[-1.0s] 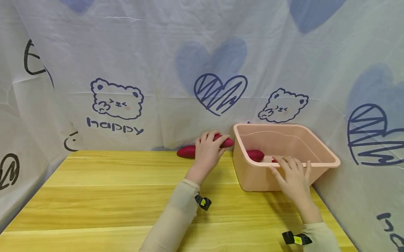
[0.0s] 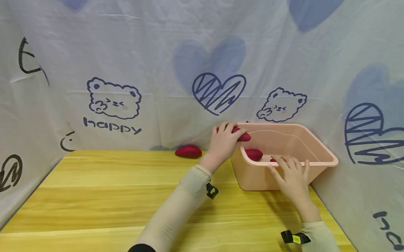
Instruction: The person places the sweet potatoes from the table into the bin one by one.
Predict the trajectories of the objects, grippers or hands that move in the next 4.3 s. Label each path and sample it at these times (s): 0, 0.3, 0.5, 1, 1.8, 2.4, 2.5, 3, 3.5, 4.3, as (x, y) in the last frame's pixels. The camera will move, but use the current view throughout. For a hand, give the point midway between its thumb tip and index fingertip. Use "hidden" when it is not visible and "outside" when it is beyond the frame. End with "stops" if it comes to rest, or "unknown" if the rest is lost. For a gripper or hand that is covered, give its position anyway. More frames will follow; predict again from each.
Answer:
dark red sweet potato: (238, 134) (246, 133) (252, 132) (260, 136) (264, 141) (264, 142) (264, 142) hidden hidden hidden
left hand: (241, 135) (249, 134) (254, 134) (261, 136) (264, 141) (263, 141) (263, 141) (263, 141) (263, 141) (258, 136)

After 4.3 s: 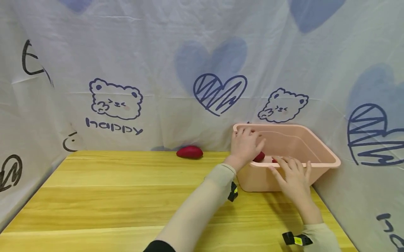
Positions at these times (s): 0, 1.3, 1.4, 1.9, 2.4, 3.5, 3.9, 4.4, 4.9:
left hand: (259, 136) (239, 142) (236, 143) (222, 147) (212, 150) (200, 152) (199, 152) (197, 149) (197, 148)

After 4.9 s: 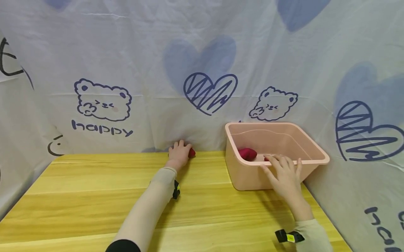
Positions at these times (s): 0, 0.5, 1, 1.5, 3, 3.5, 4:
dark red sweet potato: (184, 153) (184, 153) (184, 154) (187, 149) (195, 139) (202, 134) (211, 129)
left hand: (190, 148) (190, 150) (189, 151) (194, 149) (200, 139) (206, 134) (213, 131)

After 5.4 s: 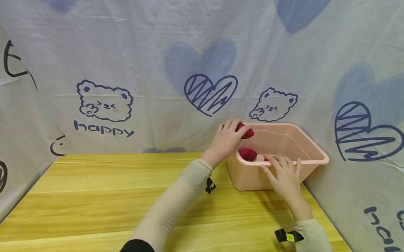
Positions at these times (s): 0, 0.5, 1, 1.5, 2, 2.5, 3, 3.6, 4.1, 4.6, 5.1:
dark red sweet potato: (243, 131) (251, 134) (253, 138) (254, 139) (254, 139) (259, 157) stops
left hand: (245, 133) (250, 135) (251, 136) (252, 137) (252, 137) (252, 138) (246, 136) (237, 136) (227, 139) (212, 144) (194, 152)

